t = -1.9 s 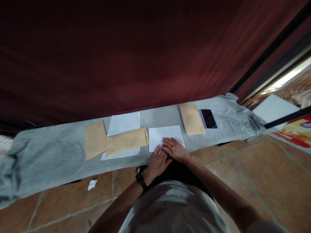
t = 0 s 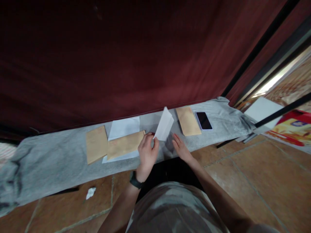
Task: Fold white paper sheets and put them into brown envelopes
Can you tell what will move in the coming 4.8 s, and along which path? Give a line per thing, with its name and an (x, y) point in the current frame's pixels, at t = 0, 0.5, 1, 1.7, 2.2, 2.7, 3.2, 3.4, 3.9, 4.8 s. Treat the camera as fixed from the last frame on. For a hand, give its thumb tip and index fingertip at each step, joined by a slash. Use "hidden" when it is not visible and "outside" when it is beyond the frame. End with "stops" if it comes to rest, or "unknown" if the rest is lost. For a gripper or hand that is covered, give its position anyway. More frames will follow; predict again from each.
folded white paper sheet: (164, 126) (168, 141) (167, 143) (165, 136) (165, 137) (165, 135) (167, 137) (166, 137) (163, 138) (166, 137)
brown envelope: (125, 145) (125, 145) (125, 145) (125, 145) (125, 145) (125, 145) (125, 145) (125, 145) (126, 145) (135, 145)
left hand: (156, 140)/(157, 139) (161, 159)/(165, 156) (154, 158)/(163, 151) (156, 141)/(156, 138) (156, 141)/(156, 137) (169, 148)/(165, 139) (167, 153)/(161, 142) (168, 153)/(161, 142) (144, 149)/(138, 131) (148, 151)/(144, 133)
right hand: (173, 142)/(172, 136) (182, 149)/(180, 139) (180, 153)/(176, 151) (176, 138)/(176, 140) (174, 137)/(175, 133) (168, 146)/(165, 139) (159, 141)/(156, 136) (159, 138)/(157, 133) (163, 138)/(162, 131) (156, 141)/(152, 141)

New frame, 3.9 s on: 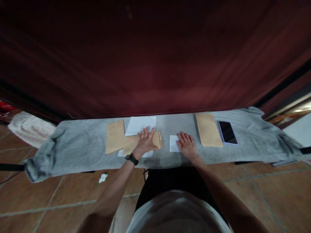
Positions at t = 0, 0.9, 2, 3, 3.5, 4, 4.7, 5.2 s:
folded white paper sheet: (179, 143) (184, 143) (181, 143) (180, 146) (187, 145) (190, 148) (191, 145) hidden
brown envelope: (142, 143) (152, 147) (149, 148) (149, 147) (155, 144) (166, 146) (172, 147) (175, 145)
left hand: (157, 150)/(154, 131) (162, 154)/(161, 135) (153, 156)/(155, 137) (154, 153)/(153, 136) (160, 149)/(160, 134) (169, 151)/(170, 135) (174, 152)/(175, 136) (177, 152)/(179, 136)
right hand: (179, 142)/(178, 135) (173, 146)/(168, 145) (188, 145)/(194, 142) (190, 146)/(187, 144) (194, 143)/(191, 144) (192, 144)/(189, 145) (190, 145)/(185, 143) (196, 145)/(191, 141)

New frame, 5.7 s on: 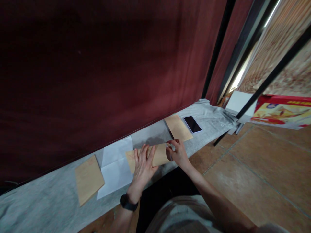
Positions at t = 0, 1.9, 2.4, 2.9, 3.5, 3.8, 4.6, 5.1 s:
brown envelope: (149, 158) (155, 150) stops
left hand: (156, 162)/(154, 146) (158, 166)/(153, 160) (157, 167)/(150, 160) (157, 168)/(150, 161) (156, 144)/(154, 137) (157, 142)/(156, 136) (160, 170)/(161, 163) (157, 167)/(158, 161)
right hand: (168, 147)/(167, 145) (163, 161)/(166, 160) (165, 160)/(164, 151) (163, 168)/(157, 159) (163, 167)/(158, 160) (164, 167)/(159, 158) (168, 162)/(164, 161) (164, 173)/(158, 165)

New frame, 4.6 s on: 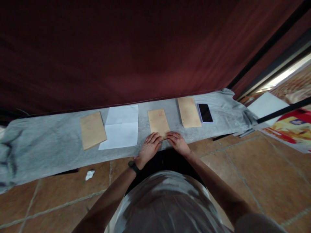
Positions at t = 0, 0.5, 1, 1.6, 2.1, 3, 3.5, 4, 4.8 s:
left hand: (160, 144)/(162, 139) (157, 140)/(160, 136) (161, 150)/(159, 140) (167, 127)/(167, 120) (163, 126)/(165, 120) (161, 151)/(161, 140) (155, 142)/(154, 134) unknown
right hand: (169, 140)/(165, 138) (162, 148)/(159, 140) (167, 147)/(163, 138) (167, 146)/(163, 138) (166, 146)/(162, 138) (164, 149)/(161, 139) (164, 145)/(163, 138) (164, 140)/(162, 136) (168, 137)/(165, 140)

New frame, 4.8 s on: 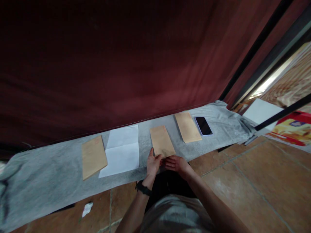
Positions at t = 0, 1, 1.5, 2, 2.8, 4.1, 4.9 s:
brown envelope: (162, 142) (161, 143) (161, 140) (161, 142) (161, 142) (158, 139) (189, 126)
left hand: (163, 154)/(156, 148) (168, 133)/(166, 126) (169, 164)/(168, 152) (165, 175)/(163, 160) (166, 176)/(163, 160) (159, 157)/(156, 152) (165, 156)/(165, 155)
right hand: (170, 156)/(168, 159) (168, 165)/(164, 155) (170, 165)/(166, 156) (170, 165)/(166, 156) (160, 143)/(160, 134) (171, 153)/(173, 149) (192, 136)/(195, 140)

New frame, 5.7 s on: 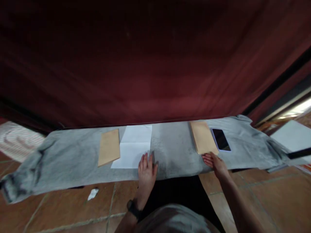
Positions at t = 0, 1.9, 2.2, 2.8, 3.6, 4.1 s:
creased white paper sheet: (134, 146) (169, 152) (167, 139) (165, 140) (166, 159) (165, 159)
left hand: (156, 165)/(153, 157) (157, 146)/(154, 148) (153, 138)/(149, 138) (148, 144)/(150, 144) (184, 157)/(185, 149) (152, 143)/(151, 136)
right hand: (209, 152)/(205, 156) (183, 147)/(184, 147) (184, 137)/(185, 137) (184, 148)/(181, 143) (187, 173)/(176, 163) (187, 172)/(176, 162)

